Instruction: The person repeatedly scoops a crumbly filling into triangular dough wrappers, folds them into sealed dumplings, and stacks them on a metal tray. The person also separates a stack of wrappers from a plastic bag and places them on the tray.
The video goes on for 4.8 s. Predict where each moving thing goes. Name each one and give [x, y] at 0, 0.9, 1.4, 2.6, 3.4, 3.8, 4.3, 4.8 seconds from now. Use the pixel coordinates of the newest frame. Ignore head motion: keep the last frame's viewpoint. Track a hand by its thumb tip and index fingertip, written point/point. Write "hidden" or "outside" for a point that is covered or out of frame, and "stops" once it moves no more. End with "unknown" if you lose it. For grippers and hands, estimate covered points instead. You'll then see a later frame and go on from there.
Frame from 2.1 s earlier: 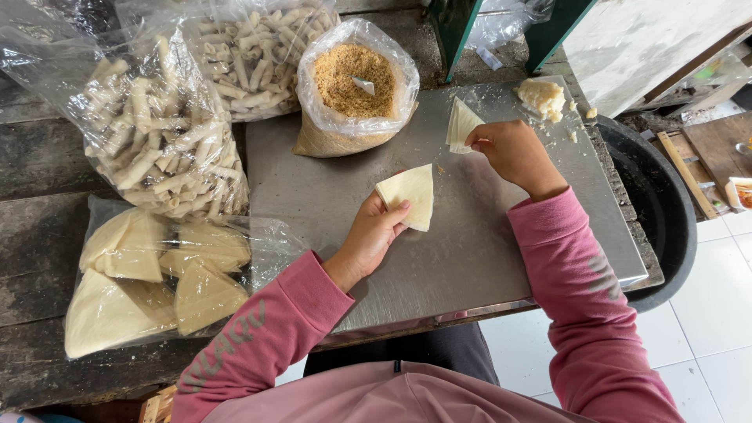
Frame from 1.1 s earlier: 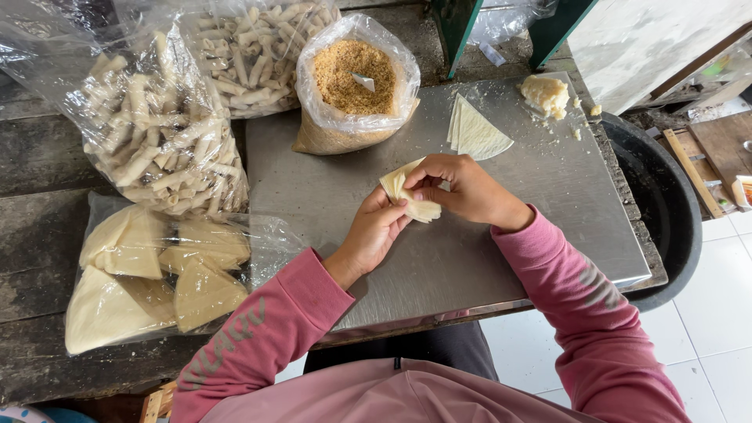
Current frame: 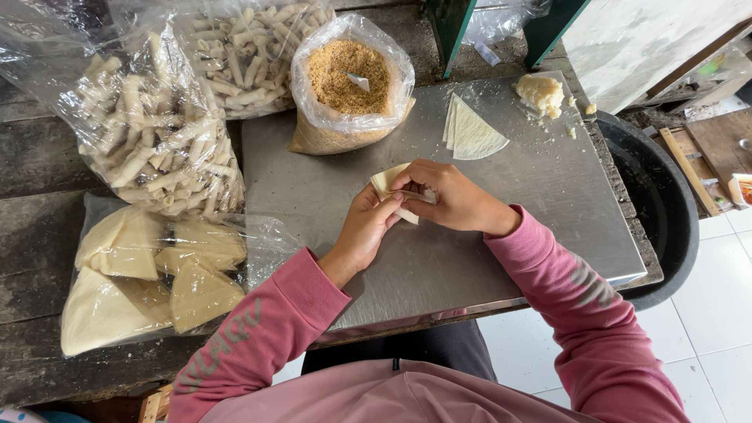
stack of triangular dough wrappers: [392, 189] [407, 191] [405, 191] [396, 193] [403, 196] stops
thin triangular dough wrapper: [414, 193] [483, 111] [475, 133] [477, 139] hidden hidden hidden hidden
thin triangular dough wrapper: hidden hidden hidden [408, 192] [479, 138] [481, 133] [487, 142] [487, 142]
left hand: [397, 194]/[404, 184] [391, 185]/[404, 182] [388, 185]/[400, 181] [385, 183]/[404, 176] [399, 190]/[401, 181] [400, 189]/[402, 181] [376, 176]/[403, 178] [381, 181]/[413, 182]
right hand: [402, 212]/[394, 191] [489, 107]/[488, 103] [486, 140]/[479, 137] [403, 187]/[402, 183] [494, 136]/[481, 125] [488, 151]/[474, 140] [459, 179]/[460, 141] [416, 208]/[416, 201]

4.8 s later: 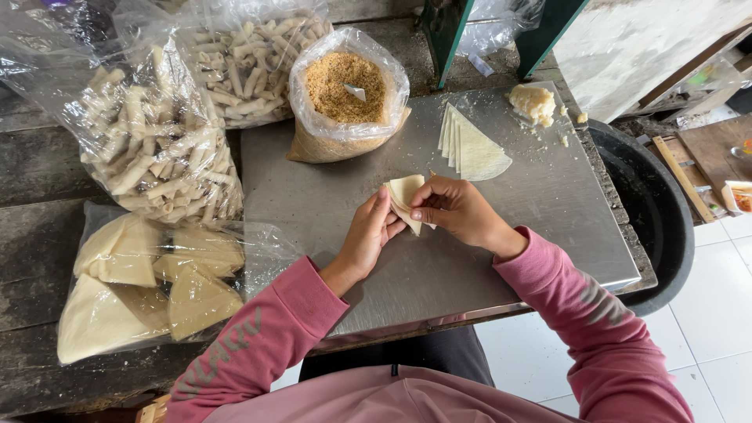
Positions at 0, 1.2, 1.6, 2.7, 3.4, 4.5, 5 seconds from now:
stack of triangular dough wrappers: [404, 200] [380, 220] [384, 218] [399, 209] [404, 207] [396, 213] [401, 206]
thin triangular dough wrapper: [412, 195] [402, 212] [429, 192] [476, 151] [485, 160] [485, 160] hidden
thin triangular dough wrapper: hidden hidden hidden hidden hidden [424, 197] [477, 165]
left hand: [378, 189]/[410, 189] [382, 197]/[416, 200] [384, 198]/[410, 196] [383, 198]/[386, 189] [394, 200]/[397, 193] [401, 206]/[391, 195] [390, 198]/[386, 192]
right hand: [413, 214]/[413, 207] [425, 197]/[422, 189] [444, 177]/[435, 167] [489, 172]/[470, 158] [408, 229]/[412, 199] [424, 196]/[425, 193] [482, 164]/[480, 158]

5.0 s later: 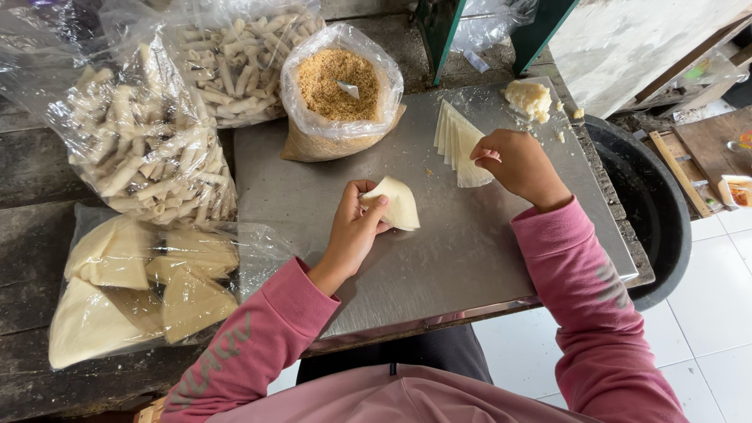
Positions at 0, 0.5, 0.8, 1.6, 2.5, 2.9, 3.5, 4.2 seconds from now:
thin triangular dough wrapper: hidden hidden hidden hidden [401, 193] [403, 195] [414, 200] [489, 119]
left hand: [384, 196]/[380, 189] [385, 197]/[382, 191] [386, 197]/[384, 191] [404, 214]/[386, 182] [408, 213]/[389, 184] [408, 214]/[388, 185] [400, 207]/[387, 186] [399, 201]/[388, 186]
right hand: [478, 161]/[475, 155] [478, 171]/[475, 167] [469, 183]/[471, 164] [411, 221]/[409, 196] [420, 217]/[421, 211] [419, 225]/[421, 216] [420, 210]/[420, 206] [492, 134]/[493, 128]

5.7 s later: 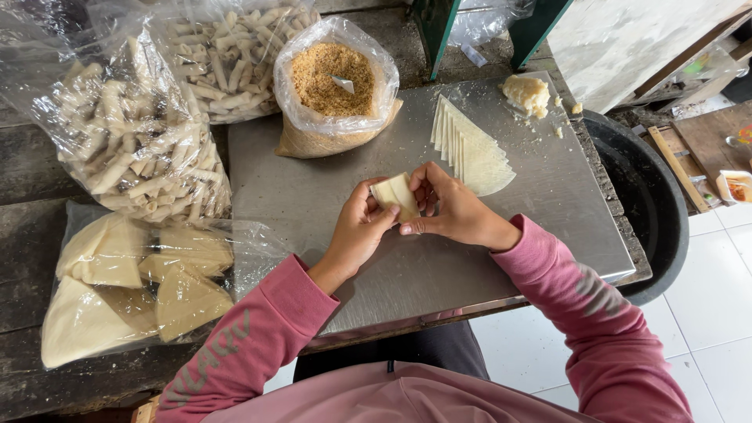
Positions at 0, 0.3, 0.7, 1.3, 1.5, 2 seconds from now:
thin triangular dough wrapper: [404, 193] [432, 184] [488, 146] [481, 170] [479, 170] [498, 170]
right hand: [405, 231]/[413, 191] [439, 182]/[434, 176] [502, 142]/[495, 139] [493, 181]/[483, 177] [492, 185]/[481, 182] [431, 221]/[434, 198]

